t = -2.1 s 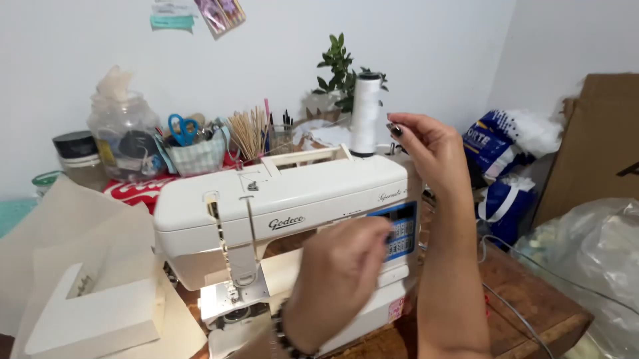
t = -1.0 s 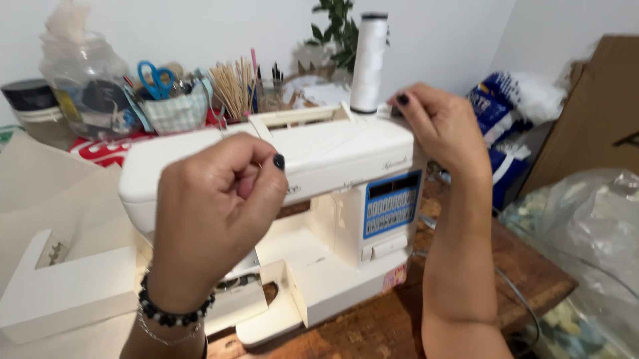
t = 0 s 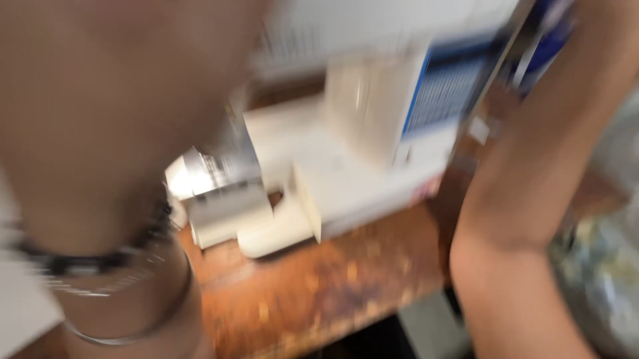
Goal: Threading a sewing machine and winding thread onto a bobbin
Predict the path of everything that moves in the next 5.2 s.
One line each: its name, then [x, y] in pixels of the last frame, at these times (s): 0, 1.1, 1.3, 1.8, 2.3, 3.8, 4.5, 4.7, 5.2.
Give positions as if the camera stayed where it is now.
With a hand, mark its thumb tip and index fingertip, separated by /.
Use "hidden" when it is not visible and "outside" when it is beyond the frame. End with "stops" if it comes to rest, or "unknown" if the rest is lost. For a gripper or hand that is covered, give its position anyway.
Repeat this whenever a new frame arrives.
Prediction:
white thread strand: hidden [387, 129] [394, 133] [391, 129] [391, 126] [400, 139] [394, 138] stops
left hand: [186, 49]/[192, 79] [356, 153]/[357, 163] [367, 152]/[363, 161] [359, 144]/[360, 152] [363, 144]/[358, 156] [377, 182]/[374, 185] [376, 178]/[364, 183] stops
right hand: outside/[473, 4] [443, 85]/[434, 103] [488, 76]/[439, 104] [432, 112]/[421, 120] [466, 128]/[455, 123] [455, 86]/[425, 100] [448, 92]/[417, 102] [448, 91]/[426, 104] [442, 97]/[420, 106]

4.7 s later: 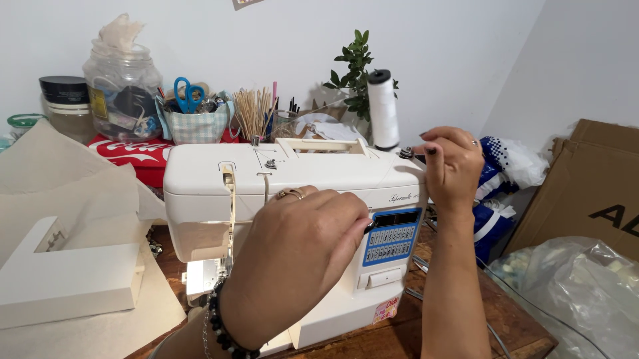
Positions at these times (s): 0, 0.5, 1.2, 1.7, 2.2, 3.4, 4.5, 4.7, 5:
left hand: [368, 224]/[357, 228] [366, 225]/[354, 230] [368, 236]/[358, 242] [369, 237]/[362, 243] [371, 236]/[367, 241] [365, 221]/[359, 224] [372, 239]/[357, 254] stops
right hand: [431, 142]/[413, 151] [426, 146]/[407, 152] [427, 141]/[410, 154] [429, 144]/[404, 150] [429, 143]/[399, 147] [432, 142]/[405, 147] [432, 142]/[405, 147] [429, 143]/[407, 150] [426, 143]/[410, 152]

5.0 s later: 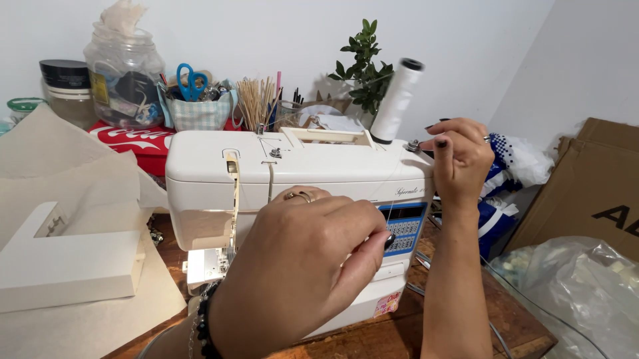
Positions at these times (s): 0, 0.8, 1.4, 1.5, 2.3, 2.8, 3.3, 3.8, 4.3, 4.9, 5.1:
left hand: [380, 235]/[370, 245] [377, 235]/[359, 252] [381, 236]/[358, 255] [379, 234]/[360, 253] [381, 256]/[357, 274] [376, 250]/[367, 266] [382, 236]/[376, 250] [381, 233]/[371, 247] [381, 239]/[368, 256] stops

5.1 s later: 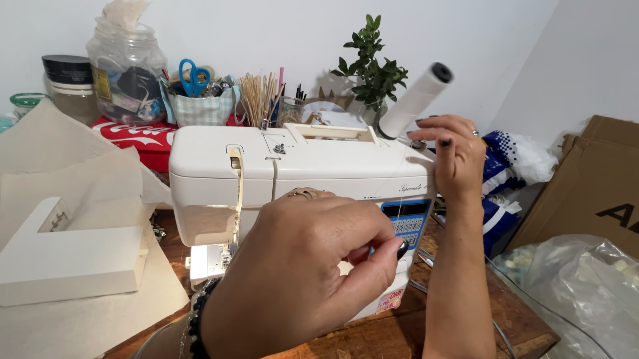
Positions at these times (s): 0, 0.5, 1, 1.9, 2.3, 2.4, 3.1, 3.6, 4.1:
left hand: [390, 240]/[380, 256] [385, 251]/[371, 269] [387, 262]/[369, 281] [387, 262]/[373, 288] [389, 258]/[374, 282] [390, 257]/[383, 273] [398, 243]/[405, 246] [398, 244]/[400, 251] [392, 243]/[396, 251]
right hand: [450, 132]/[416, 137] [449, 132]/[416, 135] [459, 136]/[425, 143] [461, 128]/[421, 137] [459, 129]/[420, 137] [467, 128]/[426, 139] [460, 131]/[419, 135] [464, 130]/[425, 139] [472, 135]/[426, 142]

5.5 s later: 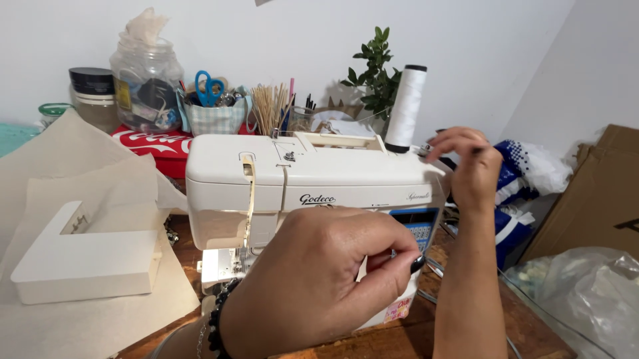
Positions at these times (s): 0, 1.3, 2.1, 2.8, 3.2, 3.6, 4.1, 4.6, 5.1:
white thread strand: [414, 204] [324, 141] [356, 194] [391, 224] [417, 217] [422, 213] [423, 202] [423, 200] [417, 197]
left hand: [409, 254]/[412, 261] [183, 148]/[193, 142] [270, 234]/[278, 242] [346, 305]/[342, 315] [403, 296]/[399, 303] [412, 284]/[403, 292] [402, 257]/[406, 269] [406, 250]/[413, 254] [398, 247]/[402, 256]
right hand: [488, 142]/[433, 154] [447, 139]/[436, 135] [443, 154]/[439, 148] [447, 134]/[437, 147] [449, 135]/[434, 150] [450, 134]/[431, 149] [445, 136]/[426, 149] [451, 137]/[426, 145] [454, 136]/[430, 150]

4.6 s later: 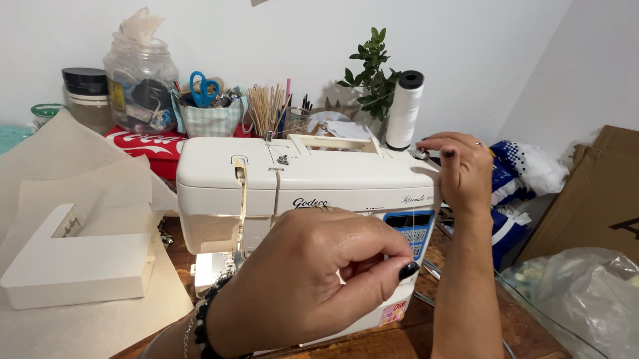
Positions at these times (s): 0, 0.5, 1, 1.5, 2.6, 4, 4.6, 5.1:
left hand: [396, 259]/[403, 263] [389, 257]/[393, 265] [389, 259]/[392, 267] [419, 258]/[418, 258] [407, 253]/[408, 257] [405, 259]/[406, 262] [405, 255]/[405, 257] [409, 250]/[406, 253]

